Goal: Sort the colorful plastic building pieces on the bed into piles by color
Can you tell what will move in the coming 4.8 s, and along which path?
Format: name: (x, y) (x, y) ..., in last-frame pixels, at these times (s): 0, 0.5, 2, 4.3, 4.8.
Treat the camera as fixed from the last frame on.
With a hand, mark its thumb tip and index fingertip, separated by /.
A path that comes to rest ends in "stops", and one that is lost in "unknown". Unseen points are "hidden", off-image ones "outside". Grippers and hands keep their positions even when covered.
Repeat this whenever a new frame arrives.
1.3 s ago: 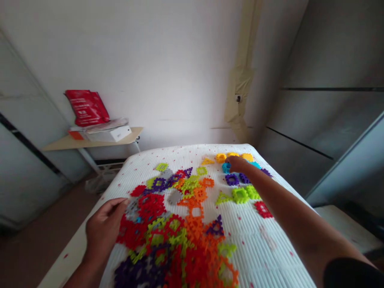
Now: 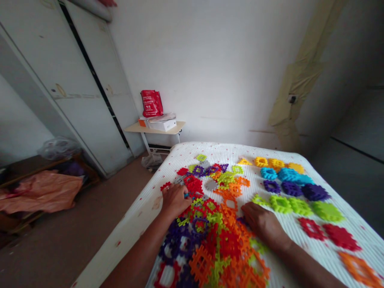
light blue square frame piece: (187, 196) (188, 197) (186, 201) (266, 172) (270, 173)
left hand: (188, 198)/(187, 195) (190, 202)/(188, 195) (185, 204)/(186, 202) (208, 209)/(212, 210) (198, 175)/(203, 176)
right hand: (242, 215)/(246, 220) (243, 214)/(247, 220) (244, 213)/(246, 219) (266, 172)/(265, 165) (255, 222)/(254, 225)

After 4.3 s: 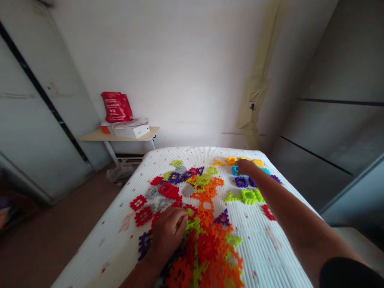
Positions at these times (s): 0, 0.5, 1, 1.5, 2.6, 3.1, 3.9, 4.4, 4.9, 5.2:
light blue square frame piece: hidden hidden hidden hidden (190, 204) (197, 221) (237, 169) stops
left hand: (184, 217)/(188, 218) (173, 183)/(179, 183) (185, 180)/(183, 175) (181, 182)/(185, 177) (188, 211)/(191, 197) (199, 224)/(189, 196) (158, 213)/(154, 203) (147, 212)/(147, 203) (121, 219)/(126, 213) (136, 232)/(142, 226)
right hand: (235, 170)/(234, 164) (229, 219)/(227, 222) (229, 221)/(228, 225) (229, 221)/(229, 226) (228, 217)/(224, 214) (203, 235)/(195, 218) (242, 172)/(234, 164) (235, 178)/(226, 168) (238, 244)/(233, 242) (238, 234)/(233, 232)

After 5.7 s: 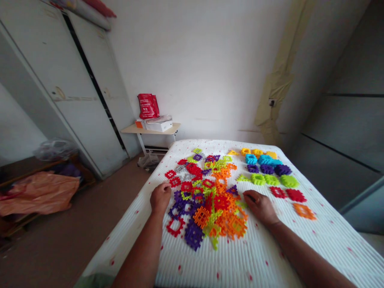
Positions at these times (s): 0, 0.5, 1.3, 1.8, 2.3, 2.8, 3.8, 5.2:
orange square frame piece: hidden hidden hidden hidden hidden hidden (226, 171) (208, 180)
left hand: (168, 187)/(171, 186) (174, 188)/(175, 187) (181, 190)/(182, 190) (182, 187)/(183, 186) (227, 187)/(227, 186) (226, 185)/(228, 186) (184, 182)/(183, 180) (190, 184)/(189, 179)

